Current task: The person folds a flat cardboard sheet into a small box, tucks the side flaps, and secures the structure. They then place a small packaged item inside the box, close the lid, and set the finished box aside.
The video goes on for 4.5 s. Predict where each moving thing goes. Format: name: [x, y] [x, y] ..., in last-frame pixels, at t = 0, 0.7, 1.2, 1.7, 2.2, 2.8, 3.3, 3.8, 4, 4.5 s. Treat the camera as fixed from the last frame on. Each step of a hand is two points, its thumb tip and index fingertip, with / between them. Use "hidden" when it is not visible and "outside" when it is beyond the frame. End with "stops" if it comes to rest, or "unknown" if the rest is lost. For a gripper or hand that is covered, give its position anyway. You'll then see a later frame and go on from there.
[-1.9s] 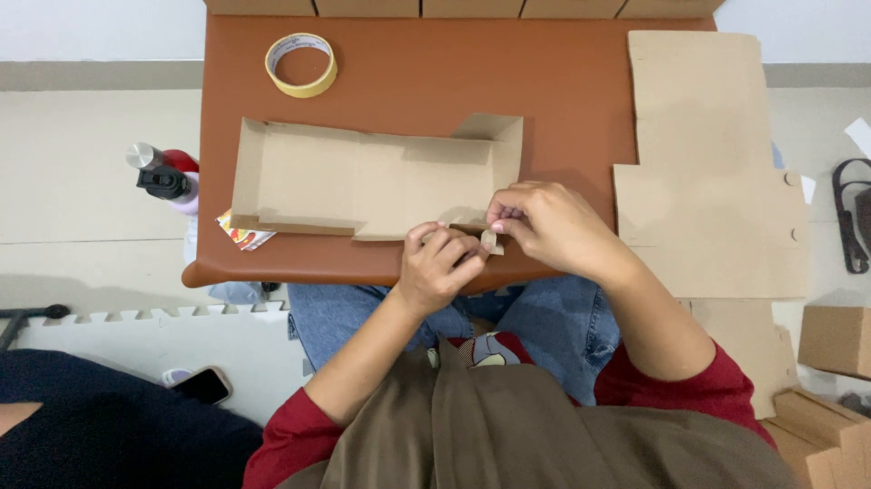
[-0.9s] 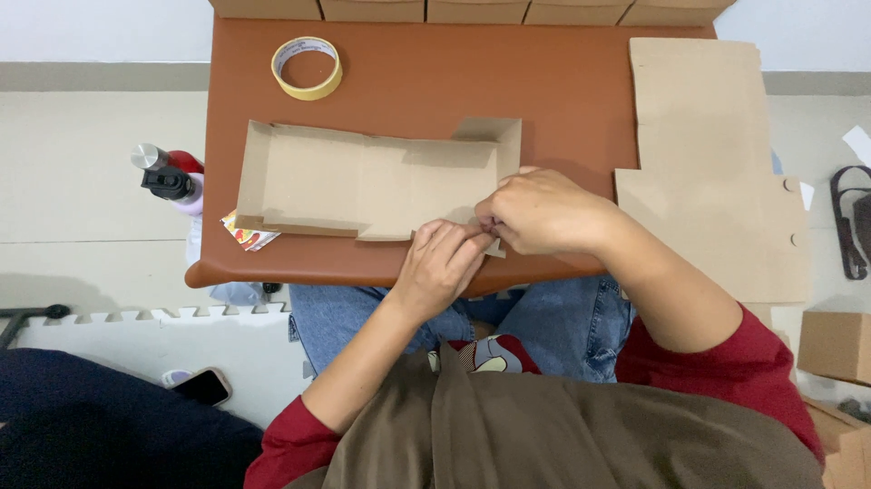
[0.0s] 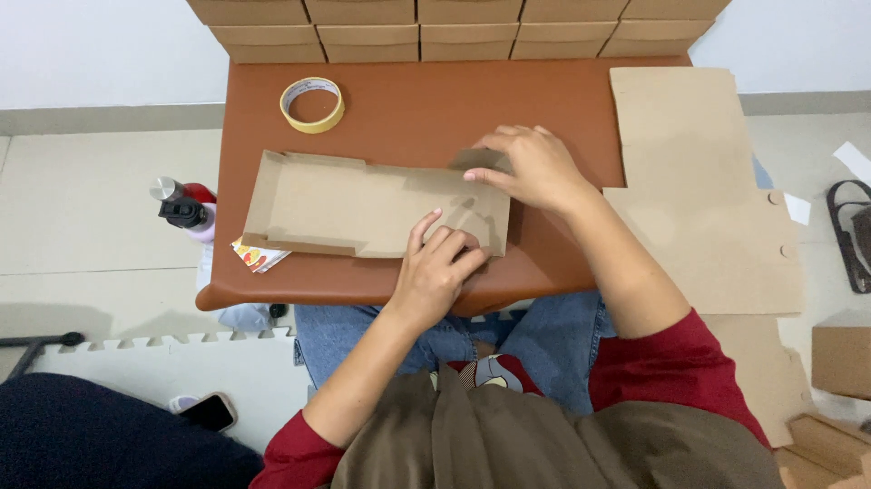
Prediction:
brown cardboard folding box: [381, 206] [482, 208] [454, 164] [435, 167] [434, 168] [437, 169] [438, 166] [460, 185] [467, 188] [472, 192]
left hand: [478, 251]/[484, 254] [452, 283]/[451, 290] [457, 275]/[450, 265] [417, 278]/[412, 282] [440, 263]/[436, 254] [440, 272]/[438, 259] [453, 283]/[441, 256] [425, 272]/[425, 274] [394, 262]/[393, 261] [453, 255]/[447, 262]
right hand: [468, 172]/[475, 151] [588, 261]/[571, 215] [486, 240]/[474, 227] [503, 235]/[497, 230] [467, 255]/[466, 262] [459, 259]/[464, 274] [445, 254]/[460, 261] [496, 227]/[478, 203] [512, 230]/[504, 214] [506, 232]/[509, 231]

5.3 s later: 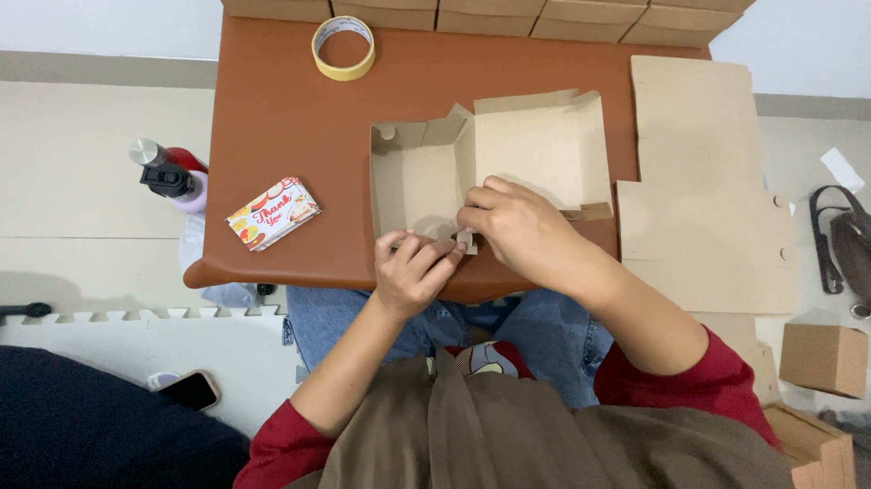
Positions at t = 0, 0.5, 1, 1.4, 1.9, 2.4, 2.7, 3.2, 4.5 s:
brown cardboard folding box: [483, 166] [478, 167] [479, 179] [482, 178] [482, 142] [465, 132] [460, 130] [459, 129] [435, 145]
left hand: [459, 246]/[455, 253] [451, 239]/[449, 234] [438, 250]/[446, 202] [440, 245]/[442, 244] [405, 245]/[407, 221] [488, 273]/[538, 247] [427, 215]/[460, 188] [434, 190]/[426, 194] [452, 202]/[452, 206]
right hand: [469, 220]/[471, 229] [461, 231]/[457, 226] [459, 255]/[458, 235] [462, 240]/[463, 239] [506, 190]/[507, 195] [570, 159]/[548, 142] [495, 239]/[492, 214] [515, 218]/[504, 214] [467, 226]/[470, 239]

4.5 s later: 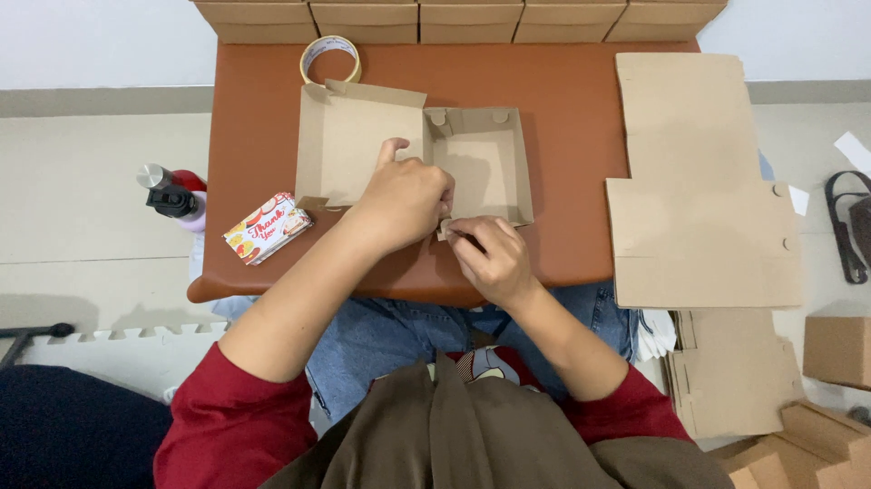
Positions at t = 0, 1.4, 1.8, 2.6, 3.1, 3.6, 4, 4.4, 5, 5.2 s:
left hand: [437, 207]/[438, 211] [421, 209]/[448, 177] [436, 205]/[457, 189] [354, 215]/[348, 215] [381, 210]/[357, 220] [405, 214]/[390, 215] [401, 206]/[386, 209] [400, 210]/[389, 213] [422, 268]/[401, 224] [424, 239]/[412, 225]
right hand: [450, 230]/[454, 243] [455, 216]/[463, 223] [457, 215]/[457, 213] [424, 240]/[421, 213] [386, 232]/[400, 234] [406, 234]/[409, 241] [400, 228]/[406, 239] [401, 223]/[405, 231] [408, 227]/[427, 230] [416, 229]/[420, 226]

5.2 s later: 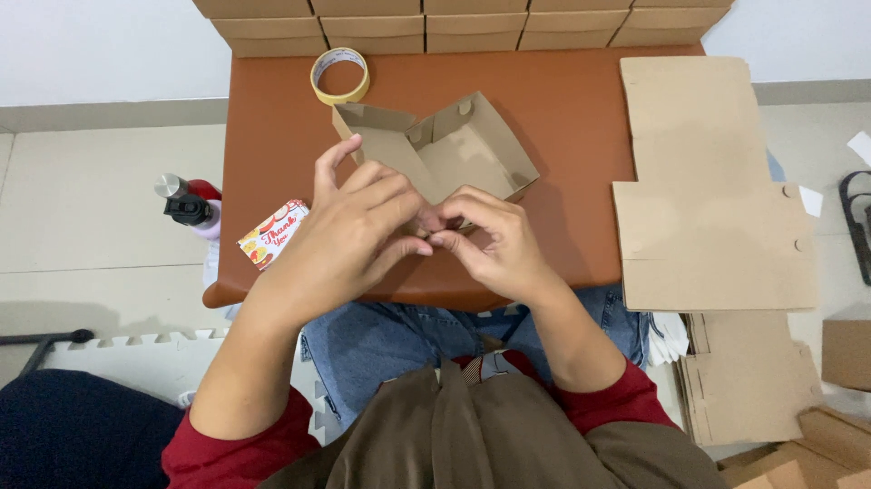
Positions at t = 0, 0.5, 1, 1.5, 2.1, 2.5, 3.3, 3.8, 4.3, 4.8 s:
brown cardboard folding box: [435, 163] [479, 189] [506, 198] [513, 203] [514, 204] [510, 202] [521, 204] [525, 171] [480, 154] [474, 136]
left hand: [437, 242]/[425, 228] [389, 235]/[417, 214] [530, 259]/[522, 254] [538, 265]/[511, 273] [529, 269]/[525, 277] [529, 267]/[519, 285] [548, 277]/[531, 272] [470, 245]/[456, 207] [508, 270]/[488, 259] [435, 224]/[424, 215]
right hand: [429, 232]/[433, 229] [564, 192]/[559, 201] [621, 222]/[585, 168] [558, 258]/[563, 254] [563, 247]/[536, 255] [551, 258]/[526, 263] [542, 276]/[549, 267] [611, 215]/[567, 214] [534, 242]/[514, 235] [514, 229]/[504, 211]

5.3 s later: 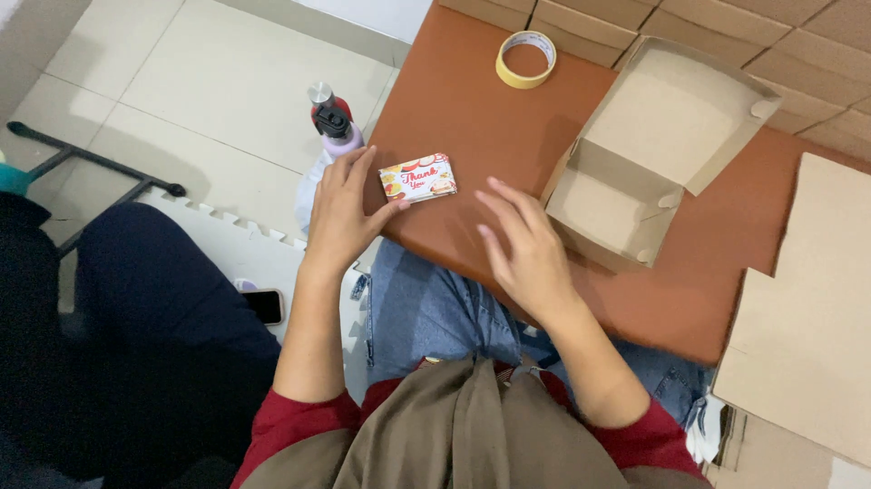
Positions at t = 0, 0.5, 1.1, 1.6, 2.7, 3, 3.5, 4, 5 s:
brown cardboard folding box: [645, 160] [645, 160] [645, 160] [645, 160] [637, 168] [629, 171] [610, 205] [633, 203] [612, 201]
single Thank You card: [418, 178] [415, 181] [413, 168] [570, 206] [583, 214] [583, 214] [583, 214] hidden hidden
left hand: [408, 204]/[374, 151] [402, 210]/[393, 165] [389, 173]/[381, 145] [545, 203]/[555, 153] [609, 137]/[590, 110] [575, 136]/[577, 134] [561, 157]/[596, 135] [549, 226]/[572, 170] [544, 228]/[557, 195]
right hand: [484, 225]/[476, 197] [431, 202]/[428, 155] [423, 195]/[432, 152] [590, 242]/[605, 193] [712, 171]/[747, 156] [713, 177]/[701, 178] [683, 216]/[691, 181] [668, 267]/[723, 203] [632, 258]/[657, 232]

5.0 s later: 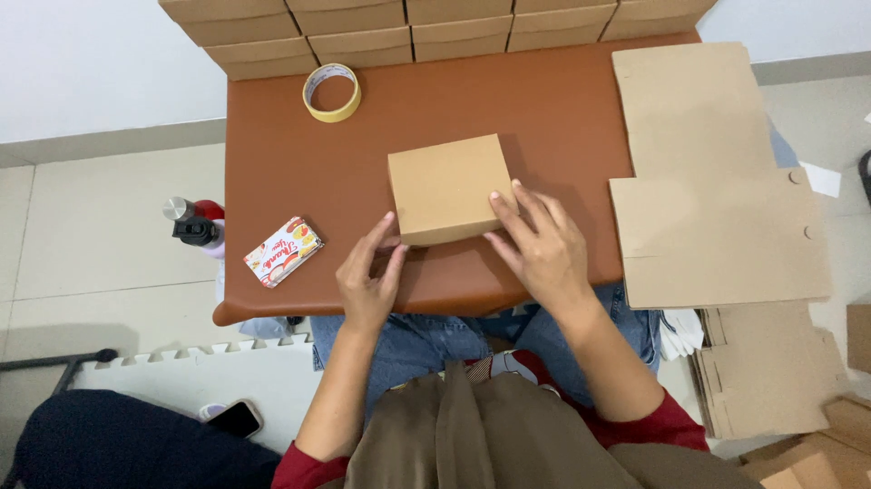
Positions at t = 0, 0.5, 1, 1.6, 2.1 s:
brown cardboard folding box: [450, 189] [460, 188] [458, 187] [530, 155] outside
left hand: [402, 243]/[390, 212] [413, 249]/[371, 211] [431, 263]/[406, 219] [485, 207]/[474, 168] outside
right hand: [490, 232]/[492, 201] [431, 245]/[428, 222] [429, 251]/[422, 230] [589, 198]/[584, 179] outside

